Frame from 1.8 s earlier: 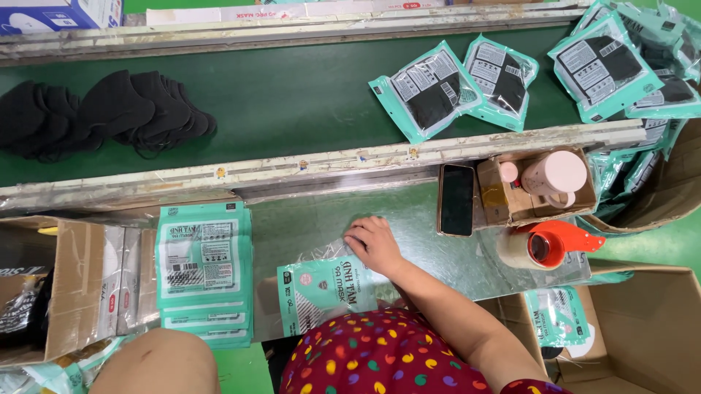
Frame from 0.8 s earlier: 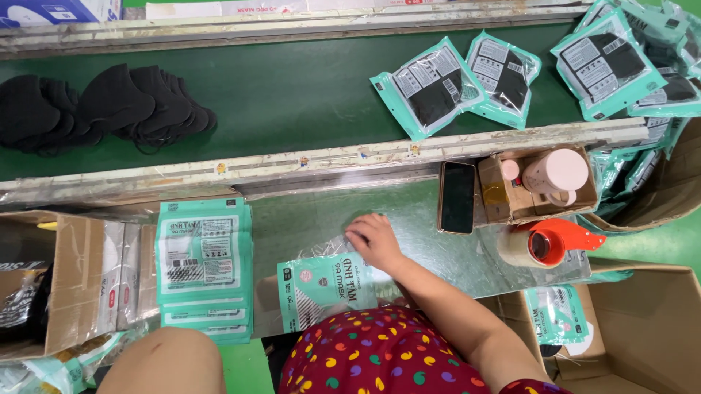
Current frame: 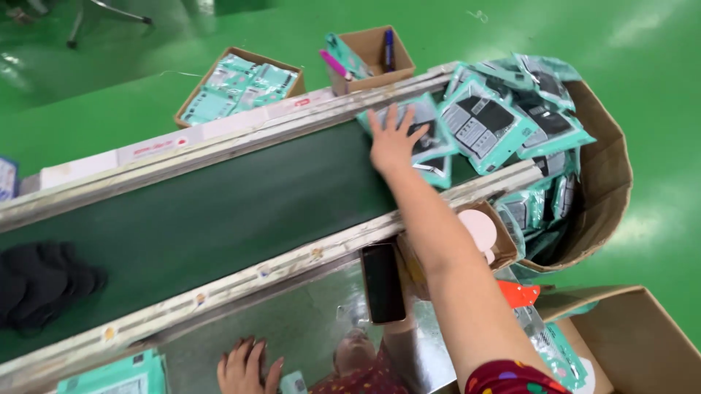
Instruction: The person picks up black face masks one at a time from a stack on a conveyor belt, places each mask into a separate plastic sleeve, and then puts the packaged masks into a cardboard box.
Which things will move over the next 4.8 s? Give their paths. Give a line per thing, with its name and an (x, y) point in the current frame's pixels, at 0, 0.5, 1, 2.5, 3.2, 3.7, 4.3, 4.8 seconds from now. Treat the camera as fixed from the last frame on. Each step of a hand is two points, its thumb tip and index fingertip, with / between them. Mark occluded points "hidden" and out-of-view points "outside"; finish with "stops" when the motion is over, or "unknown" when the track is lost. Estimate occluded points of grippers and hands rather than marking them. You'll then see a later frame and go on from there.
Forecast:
teal packet of black masks: (414, 127) (539, 91) hidden hidden hidden hidden hidden hidden
teal packet of black masks: (432, 167) (513, 110) hidden hidden hidden hidden hidden hidden
teal packet of black masks: (483, 123) (592, 130) hidden hidden hidden hidden hidden hidden
stack of black face masks: (49, 285) (49, 285) (49, 285) (49, 285) (188, 220) (296, 333) (296, 350) (305, 327)
teal plastic mask sleeve: (115, 378) (115, 378) (115, 378) (115, 378) (115, 378) (115, 378) (115, 378) outside
right hand: (378, 143)/(370, 111) (510, 129)/(526, 84) (506, 207)/(510, 191) (383, 343)/(378, 326) (277, 382)/(269, 366) (267, 362)/(249, 339) (266, 377)/(252, 354) (287, 367)/(272, 352)

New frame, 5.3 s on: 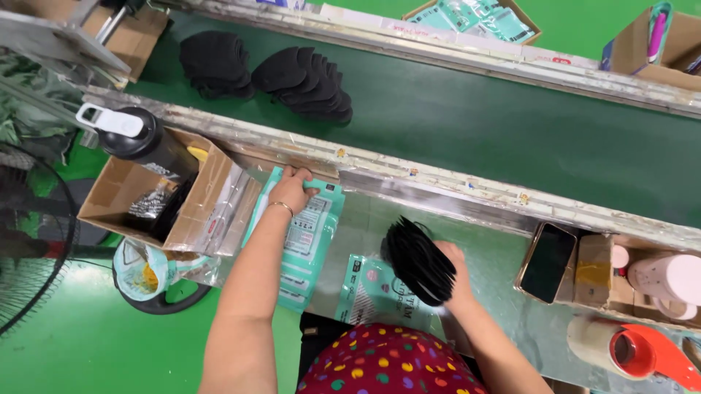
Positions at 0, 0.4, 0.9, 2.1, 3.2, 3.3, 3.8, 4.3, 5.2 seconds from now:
stack of black face masks: (419, 260) (420, 256) (423, 253) (416, 249) (424, 266) (421, 260) (622, 135) stops
stack of black face masks: (303, 84) (303, 84) (303, 84) (303, 84) (303, 84) (303, 84) (406, 96) (461, 244) (442, 257)
teal plastic mask sleeve: (300, 222) (304, 218) (300, 217) (392, 253) (426, 261) (425, 257) (620, 130) stops
teal plastic mask sleeve: hidden hidden hidden (347, 203) (347, 203) (347, 203) (347, 203) (347, 203) (335, 217)
left hand: (315, 191)/(308, 184) (316, 191)/(309, 180) (315, 190)/(307, 188) (397, 231)/(394, 229) (417, 246)/(412, 234) (418, 245)/(410, 234) (436, 143)/(421, 94) (431, 255)/(445, 223) (366, 195)/(361, 182)
right hand: (424, 263)/(425, 249) (427, 262)/(431, 249) (425, 266)/(430, 256) (400, 277)/(395, 253) (421, 258)/(427, 259) (424, 262)/(426, 261) (476, 252)/(472, 244) (445, 258)/(459, 228) (439, 274)/(437, 260)

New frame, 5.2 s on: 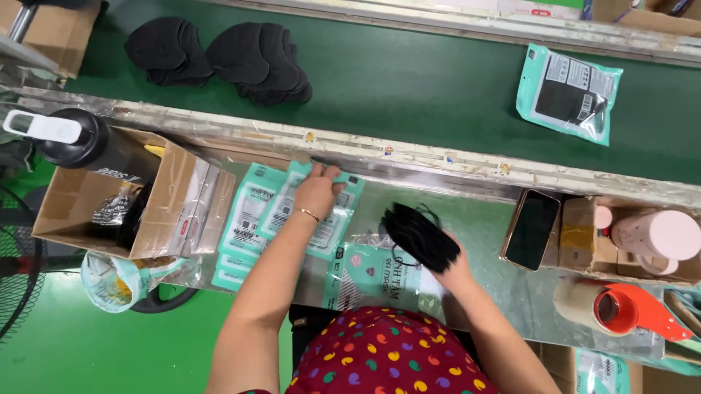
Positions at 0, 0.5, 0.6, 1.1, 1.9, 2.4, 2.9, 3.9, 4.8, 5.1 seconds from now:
stack of black face masks: (422, 238) (436, 221) (445, 215) (451, 217) (370, 262) (381, 269) (375, 257) (541, 127) stops
stack of black face masks: (259, 62) (259, 62) (259, 62) (259, 62) (259, 62) (259, 62) (259, 62) (430, 199) (423, 232) (403, 232)
teal plastic mask sleeve: (311, 208) (364, 199) (366, 201) (371, 206) (372, 262) (387, 266) (383, 256) (535, 121) stops
teal plastic mask sleeve: (248, 214) (248, 214) (248, 214) (248, 214) (248, 214) (248, 214) (248, 214) (248, 214) (248, 214) (264, 220)
left hand: (340, 181)/(334, 168) (381, 236)/(385, 231) (376, 241)/(386, 239) (389, 255)/(395, 253) (413, 239)/(415, 237) (402, 240)/(399, 234) (389, 228)/(383, 222) (409, 217)/(434, 206) (315, 196)/(318, 188) (295, 193)/(287, 189)
right hand: (423, 253)/(419, 239) (425, 240)/(427, 240) (432, 230)/(434, 216) (433, 229)/(431, 234) (392, 269)/(388, 260) (403, 244)/(403, 240) (407, 251)/(411, 248) (436, 222)/(459, 189) (409, 245)/(411, 233) (411, 250)/(415, 229)

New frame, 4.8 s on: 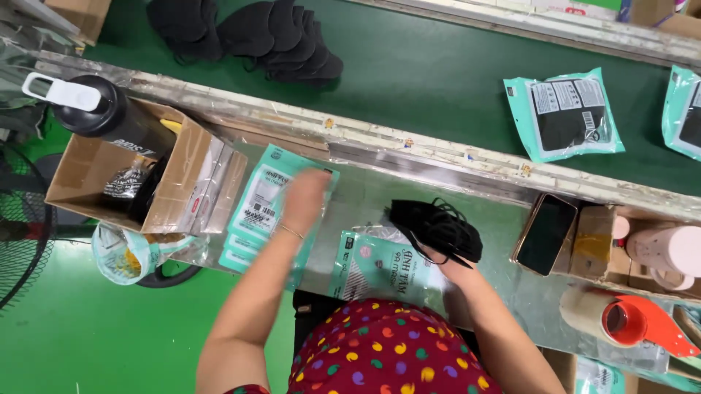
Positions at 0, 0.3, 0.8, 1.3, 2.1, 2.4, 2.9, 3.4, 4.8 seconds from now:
stack of black face masks: (436, 230) (417, 229) (445, 219) (404, 231) (388, 258) (389, 264) (390, 263) (649, 106) (649, 106)
stack of black face masks: (279, 42) (279, 42) (279, 42) (279, 42) (279, 42) (279, 42) (279, 42) (283, 51) (418, 236)
teal plastic mask sleeve: (280, 197) (282, 207) (373, 195) (387, 254) (397, 251) (396, 258) (397, 256) (637, 102) (637, 102)
left hand: (327, 188)/(331, 179) (307, 183)/(299, 178) (374, 245)/(385, 240) (379, 204)/(373, 205) (400, 225)/(385, 220) (404, 231)/(397, 226) (399, 235)/(393, 221) (328, 95)/(275, 45) (364, 226)/(370, 196)
right hand: (418, 243)/(420, 230) (420, 247)/(425, 226) (418, 232)/(422, 220) (404, 250)/(399, 243) (413, 247)/(416, 229) (410, 239)/(406, 230) (412, 237)/(416, 236) (433, 229)/(441, 215) (420, 235)/(414, 216)

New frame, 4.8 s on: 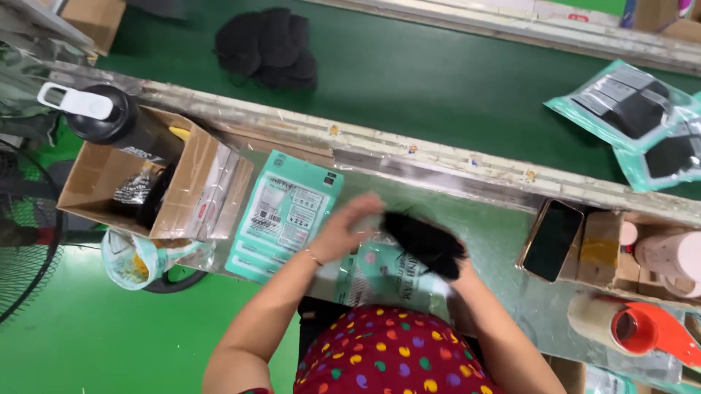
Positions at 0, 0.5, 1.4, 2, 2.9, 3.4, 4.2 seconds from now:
stack of black face masks: (424, 243) (424, 242) (430, 233) (387, 274) (393, 240) (522, 101) (522, 101)
stack of black face masks: (266, 47) (266, 47) (266, 47) (266, 47) (266, 47) (291, 56) (412, 235)
teal plastic mask sleeve: (288, 207) (296, 214) (380, 233) (385, 267) (399, 240) (510, 98) (510, 98)
left hand: (370, 233)/(376, 203) (311, 187)/(304, 182) (393, 241)/(396, 228) (412, 242)/(411, 239) (386, 203)/(380, 197) (322, 102)/(297, 65) (395, 262)/(392, 206)
right hand: (427, 242)/(421, 223) (427, 253)/(433, 241) (401, 255)/(402, 236) (390, 273)/(398, 263) (437, 238)/(435, 235) (458, 229)/(458, 224) (413, 261)/(429, 216)

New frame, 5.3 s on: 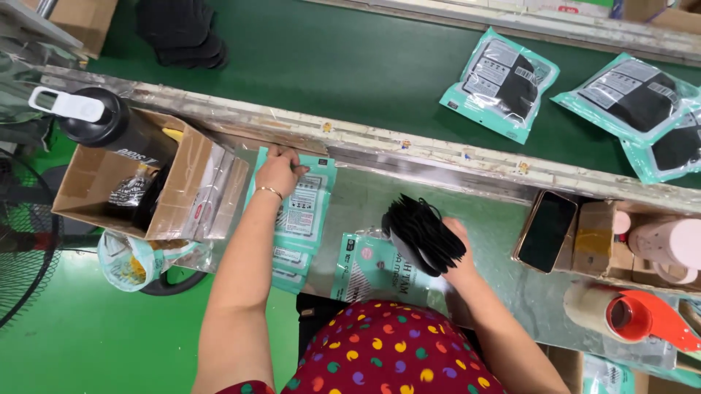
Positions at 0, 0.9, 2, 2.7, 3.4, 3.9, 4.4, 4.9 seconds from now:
stack of black face masks: (424, 233) (436, 218) (384, 255) (382, 260) (519, 139) (528, 81) stops
stack of black face masks: (180, 31) (180, 31) (180, 31) (180, 31) (180, 31) (272, 41) (421, 232) (413, 231)
teal plastic mask sleeve: (294, 200) (371, 216) (391, 248) (389, 256) (508, 136) (522, 71) stops
left hand: (306, 169)/(294, 165) (380, 249)/(390, 243) (399, 221)/(390, 215) (399, 233)/(392, 228) (301, 116)/(289, 100) (294, 75)/(294, 61) (395, 241)/(401, 218) (384, 230)/(388, 194)
right hand: (426, 241)/(430, 232) (417, 234)/(419, 227) (405, 252)/(404, 228) (408, 241)/(413, 238) (481, 210)/(475, 208) (418, 234)/(422, 221) (417, 241)/(419, 217) (420, 254)/(425, 218)

